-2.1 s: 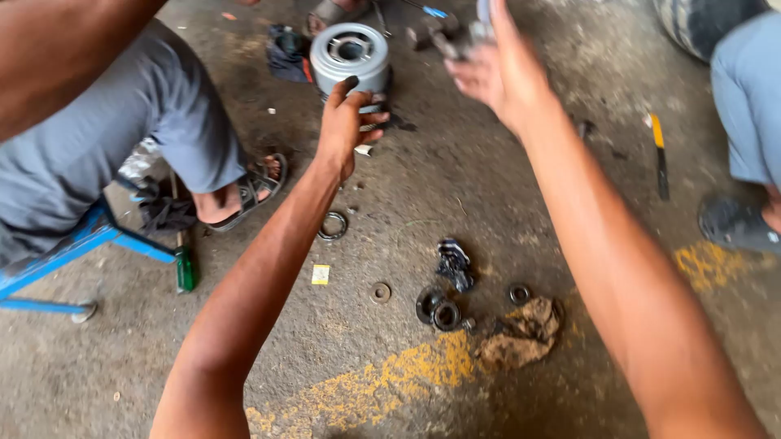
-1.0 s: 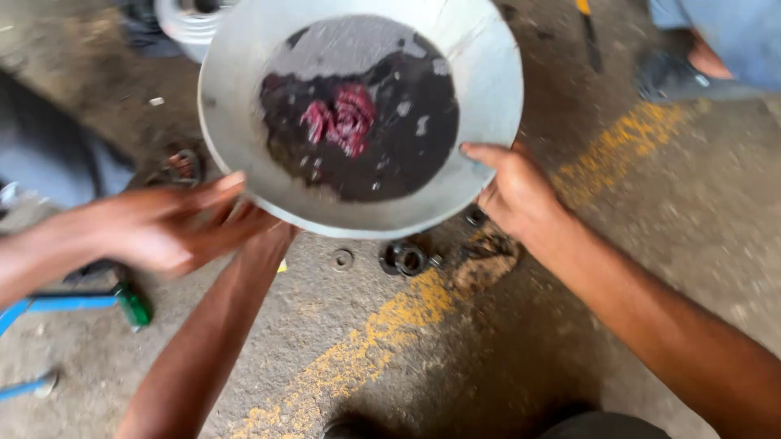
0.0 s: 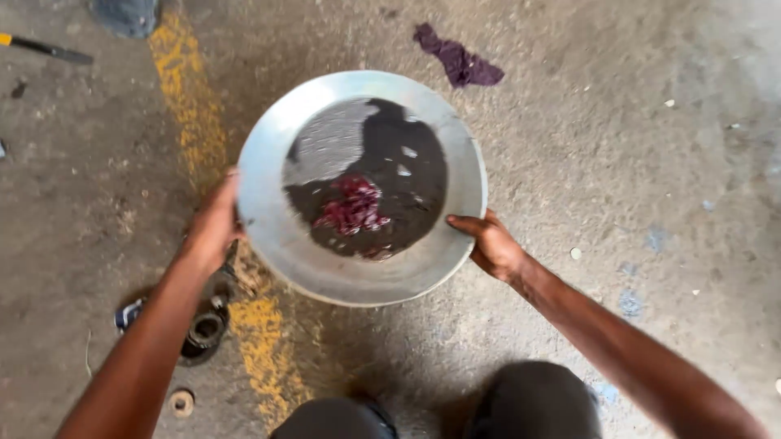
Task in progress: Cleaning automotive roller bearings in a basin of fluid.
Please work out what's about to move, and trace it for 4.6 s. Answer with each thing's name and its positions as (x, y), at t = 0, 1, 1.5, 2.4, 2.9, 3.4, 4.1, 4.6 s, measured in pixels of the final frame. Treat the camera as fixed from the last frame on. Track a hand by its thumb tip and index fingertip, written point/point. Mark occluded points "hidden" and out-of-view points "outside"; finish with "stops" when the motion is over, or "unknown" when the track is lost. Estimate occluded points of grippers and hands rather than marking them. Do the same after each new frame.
round metal basin: (362, 188) (416, 238) stops
wet maroon rag: (354, 206) (388, 242) (411, 215) (413, 230) (390, 224) (389, 223) (421, 200) (411, 213)
left hand: (225, 168)/(253, 177) (400, 226)/(391, 228) (416, 208)/(417, 202) (413, 208)/(424, 215) (382, 195)/(397, 196) (392, 191)/(397, 207) (424, 211)/(434, 193) (413, 202)/(418, 206)
right hand: (451, 221)/(440, 208) (488, 235)/(484, 228) (429, 220)/(413, 208) (424, 207)/(422, 198) (421, 218)/(394, 215) (409, 227)/(403, 209) (457, 184)/(416, 184) (423, 223)/(427, 222)

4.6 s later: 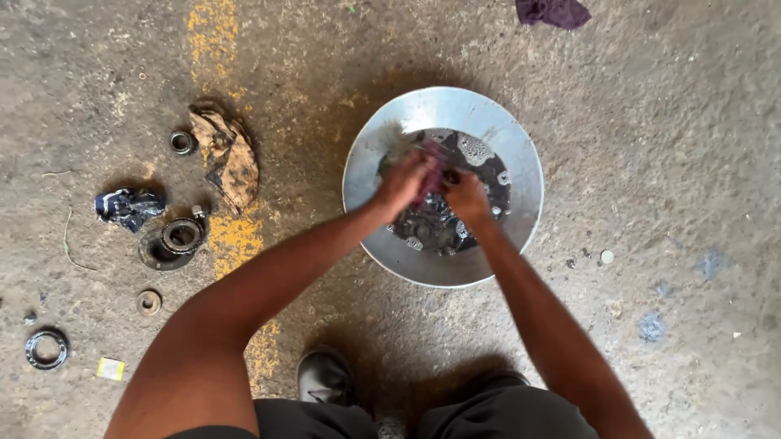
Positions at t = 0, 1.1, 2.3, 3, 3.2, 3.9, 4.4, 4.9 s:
wet maroon rag: (431, 173) (431, 197) (439, 240) stops
grease-stained tan rag: (226, 156) (226, 156) (226, 156) (239, 166) (262, 168) (285, 102) (312, 137) (293, 103)
left hand: (431, 160)/(437, 165) (449, 179)/(466, 172) (216, 228)/(210, 221) (258, 174)/(251, 171) (286, 165)/(281, 166) (242, 109)/(232, 116) (243, 107)/(243, 68) (282, 90)/(260, 75)
right hand: (439, 183)/(444, 182) (455, 168)/(441, 158) (385, 176)/(380, 171) (412, 196)/(408, 190) (367, 181)/(361, 178) (296, 84)/(299, 84) (275, 84)/(267, 77) (319, 45)/(285, 28)

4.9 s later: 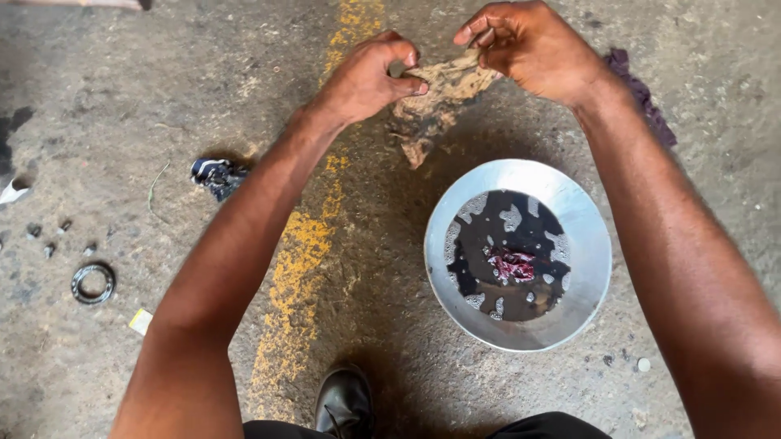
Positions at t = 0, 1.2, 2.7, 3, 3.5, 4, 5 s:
wet maroon rag: (511, 265) (511, 265) (535, 226) (569, 228) (533, 259) (528, 211) (529, 231)
grease-stained tan rag: (437, 100) outside (674, 274) stops
left hand: (428, 88)/(417, 72) (758, 191)/(759, 167) (515, 214)/(524, 226) (514, 213)/(508, 223) (507, 216)/(502, 222) (506, 208)/(518, 213) (517, 219)/(522, 224)
right hand: (480, 62)/(462, 42) outside (540, 230)/(537, 215) (571, 230)/(563, 211) (525, 253)/(524, 239) (537, 206)/(535, 193) (543, 225)/(538, 210)

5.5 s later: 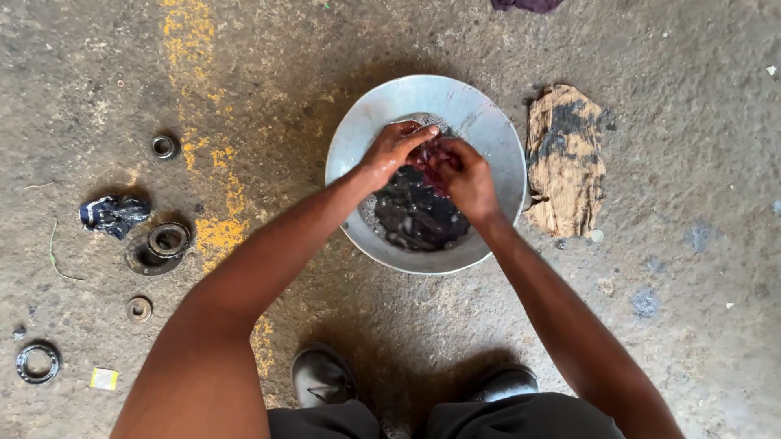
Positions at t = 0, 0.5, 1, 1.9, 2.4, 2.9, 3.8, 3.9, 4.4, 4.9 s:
wet maroon rag: (434, 162) (446, 165) (446, 160) (452, 160) (462, 152) (456, 158) (454, 185) (445, 178) (455, 169) (454, 154)
small metal nut: hidden hidden hidden (453, 123) (460, 125) (453, 128) (428, 114) (436, 122) (441, 144) (438, 134)
left hand: (432, 128)/(430, 140) (431, 140)/(437, 143) (444, 131)/(439, 129) (449, 132)/(458, 114) (458, 131)/(455, 126) (459, 126)/(444, 142) (436, 127)/(434, 107) (441, 136)/(441, 110) (444, 158)/(449, 135) (437, 144)/(446, 121)
right hand: (442, 164)/(438, 151) (459, 157)/(455, 152) (463, 167)/(468, 177) (476, 155)/(489, 100) (483, 152)/(493, 97) (475, 151)/(479, 101) (462, 173)/(461, 159) (453, 185)/(452, 174) (457, 141)/(453, 142) (452, 136)/(453, 141)

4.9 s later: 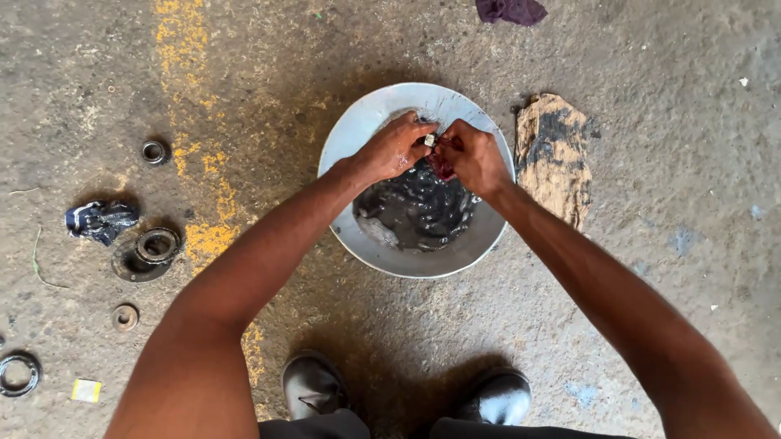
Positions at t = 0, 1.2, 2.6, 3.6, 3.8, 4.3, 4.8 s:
wet maroon rag: (444, 160) (437, 153) (422, 180) (431, 180) stops
small metal nut: (428, 140) (415, 135) (403, 126) (418, 131) (421, 136) (423, 124) (417, 131)
left hand: (428, 150)/(437, 128) (410, 145)/(417, 123) (395, 125)/(405, 116) (413, 137)/(421, 119) (412, 147)/(423, 124) (413, 131)/(419, 114) (416, 139)/(421, 118)

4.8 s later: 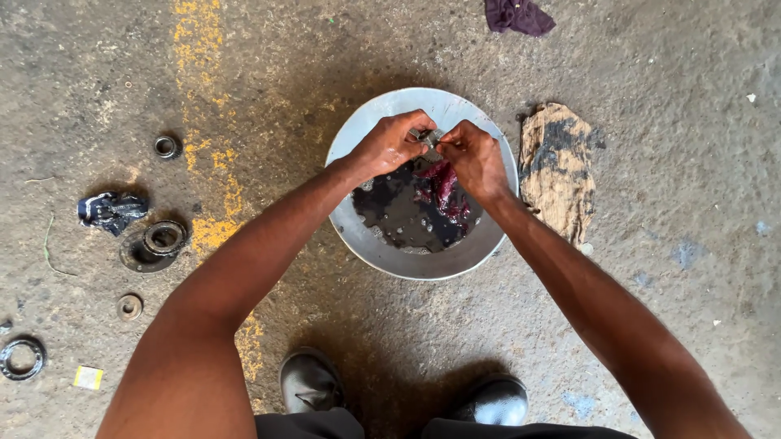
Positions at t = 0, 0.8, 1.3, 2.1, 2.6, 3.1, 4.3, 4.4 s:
small metal nut: (428, 138) (427, 136) (419, 150) (429, 133) (417, 139) (418, 138) (421, 154) (412, 153)
left hand: (427, 146)/(432, 126) (423, 149)/(429, 129) (417, 161)/(427, 142) (426, 141)/(431, 123) (419, 153)/(429, 135) (420, 152)/(428, 134) (416, 155)/(428, 149) (409, 149)/(421, 143)
right hand: (442, 143)/(444, 143) (443, 146)/(440, 147) (447, 134)/(445, 137) (444, 139)/(444, 139) (448, 132)/(447, 134) (441, 140)/(438, 142) (457, 156)/(447, 146) (447, 173)/(437, 166)

